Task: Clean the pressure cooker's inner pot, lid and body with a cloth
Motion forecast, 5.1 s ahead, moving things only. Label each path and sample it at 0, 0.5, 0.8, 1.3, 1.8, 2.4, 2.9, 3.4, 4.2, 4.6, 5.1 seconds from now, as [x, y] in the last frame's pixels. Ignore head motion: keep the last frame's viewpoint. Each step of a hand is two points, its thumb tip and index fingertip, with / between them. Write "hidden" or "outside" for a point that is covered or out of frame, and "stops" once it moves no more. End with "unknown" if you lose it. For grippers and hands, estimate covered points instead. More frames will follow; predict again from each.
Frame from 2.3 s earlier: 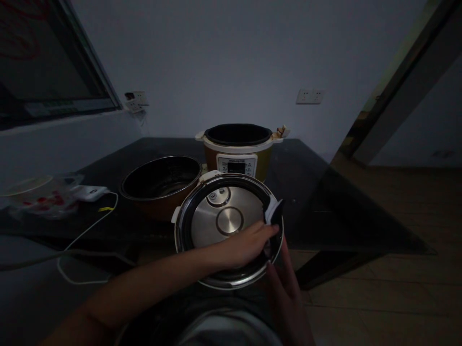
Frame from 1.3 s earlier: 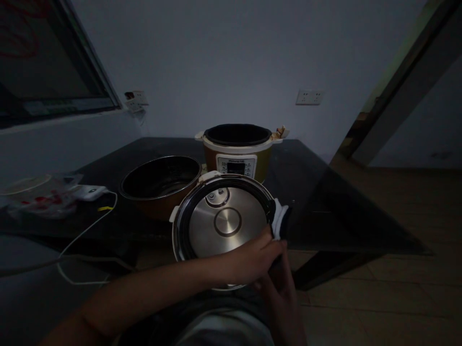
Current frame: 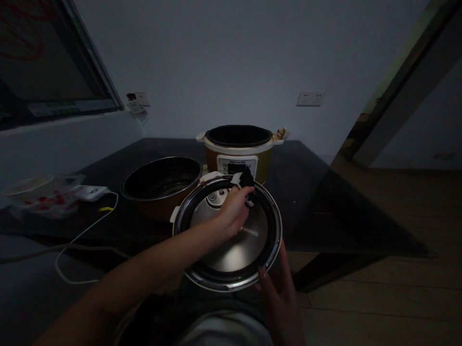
round pressure cooker lid: [228, 232] [228, 231] [229, 232] [227, 231] [228, 231] [230, 233] [235, 235] stops
black and white cloth: [244, 183] [269, 200] [265, 203] [241, 193] [212, 194] [219, 193] [205, 203] [225, 180] [195, 207] [184, 244] [193, 242]
left hand: [255, 188]/[254, 183] [275, 221]/[281, 202] [251, 218]/[272, 200] [233, 192]/[247, 193] [200, 196]/[215, 195] [210, 192]/[225, 187] [199, 204]/[210, 201] [213, 182]/[227, 176] [170, 225]/[198, 200] [172, 268]/[184, 234] [184, 264]/[198, 240]
right hand: [262, 265]/[280, 241] [263, 265]/[279, 242] [265, 262]/[280, 242] [265, 261]/[279, 241] [265, 261]/[278, 241] [268, 262]/[280, 243] [272, 265]/[285, 248] [277, 264]/[290, 245] [277, 265]/[288, 249] stops

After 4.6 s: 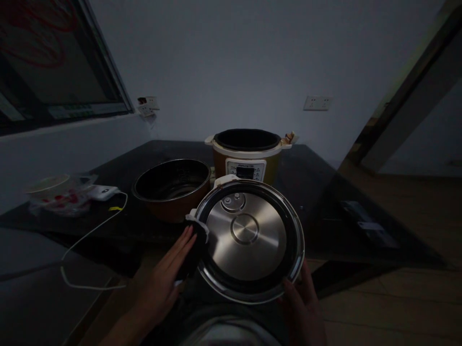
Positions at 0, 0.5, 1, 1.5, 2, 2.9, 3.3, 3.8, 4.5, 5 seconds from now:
black and white cloth: [193, 246] [202, 244] [226, 294] [279, 305] [254, 308] [247, 270] [268, 280] [276, 276] [275, 283] [312, 283]
left hand: [181, 270]/[194, 236] [194, 267]/[207, 242] outside/[237, 289] [269, 340]/[291, 292] [223, 328]/[268, 300] [222, 285]/[246, 258] [240, 296]/[268, 273] [246, 292]/[273, 268] [249, 302]/[257, 261] [252, 303]/[248, 282]
right hand: [287, 273]/[297, 255] [286, 274]/[295, 253] [284, 277]/[294, 254] [290, 277]/[293, 253] [288, 276]/[294, 254] [288, 274]/[297, 252] [290, 275]/[303, 253] [295, 276]/[288, 254] [282, 286]/[285, 275] [312, 272]/[306, 249]

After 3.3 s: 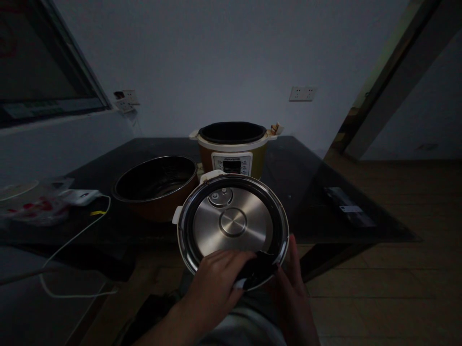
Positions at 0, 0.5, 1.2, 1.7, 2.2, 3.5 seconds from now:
black and white cloth: [256, 268] [264, 264] [262, 270] [297, 266] [303, 235] [308, 234]
left hand: [230, 286]/[256, 262] [235, 281]/[261, 256] [238, 291]/[245, 252] [241, 291]/[237, 272] [240, 293]/[236, 273] [252, 288]/[244, 274]
right hand: [277, 261]/[289, 240] [281, 261]/[275, 241] [270, 272]/[273, 261] [297, 255]/[291, 236] [295, 247]/[295, 237] [305, 254]/[311, 233]

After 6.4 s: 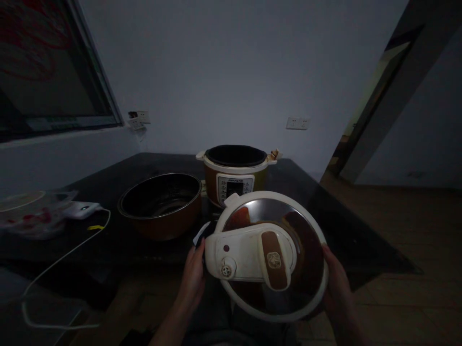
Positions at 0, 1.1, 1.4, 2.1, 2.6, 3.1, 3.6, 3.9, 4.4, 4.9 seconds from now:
round pressure cooker lid: [269, 256] [255, 238] [257, 238] stops
black and white cloth: [204, 234] [201, 224] [203, 226] [210, 215] [227, 213] [208, 243] [216, 231] [214, 220] [228, 193] [237, 204]
left hand: [207, 236]/[210, 235] [202, 226]/[205, 222] [205, 235]/[204, 228] [217, 225]/[216, 218] [229, 231]/[227, 210] [213, 254]/[204, 234] [217, 246]/[212, 223] [216, 233]/[212, 217] [228, 195]/[231, 188] [238, 217]/[243, 198]
right hand: [315, 243]/[307, 242] [291, 226]/[287, 224] [293, 228]/[289, 225] stops

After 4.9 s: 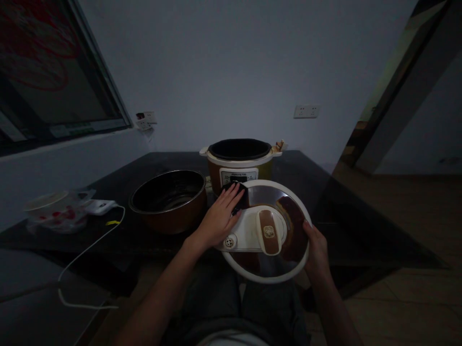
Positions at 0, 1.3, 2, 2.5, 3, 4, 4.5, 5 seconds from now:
round pressure cooker lid: [264, 231] [263, 233] [261, 233] [262, 234] [264, 242] [262, 252] [264, 252] [266, 252]
black and white cloth: [240, 198] [246, 200] [288, 188] [284, 188] [253, 194] [286, 187] [277, 191] [271, 193]
left hand: [241, 211]/[246, 192] [230, 216]/[251, 194] [284, 193]/[281, 185] [284, 202]/[285, 189] [253, 198]/[255, 187] [278, 189]/[290, 187] [277, 195]/[275, 202] [270, 199]/[279, 195]
right hand: [301, 222]/[298, 219] [302, 222]/[298, 220] [301, 222]/[297, 220] [300, 220]/[295, 217] [306, 225]/[300, 224] [310, 228]/[299, 226] unknown

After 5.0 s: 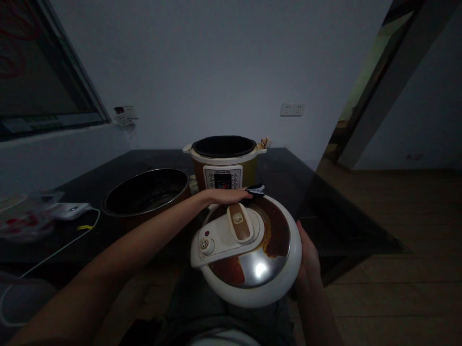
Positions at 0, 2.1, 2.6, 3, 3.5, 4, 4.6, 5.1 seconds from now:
black and white cloth: [255, 190] [311, 259] [305, 219] [303, 273] [230, 285] [208, 269] [263, 275] [288, 248]
left hand: [254, 196]/[263, 192] [310, 289]/[307, 240] [311, 231]/[296, 214] [306, 325]/[305, 268] [230, 324]/[233, 289] [211, 292]/[205, 266] [265, 321]/[270, 267] [294, 279]/[290, 227]
right hand: [292, 219]/[277, 217] [313, 217]/[294, 211] [317, 214]/[294, 204] [312, 214]/[290, 208] [286, 215]/[271, 211] [285, 222]/[273, 217] [289, 231]/[281, 222] [293, 246]/[284, 229]

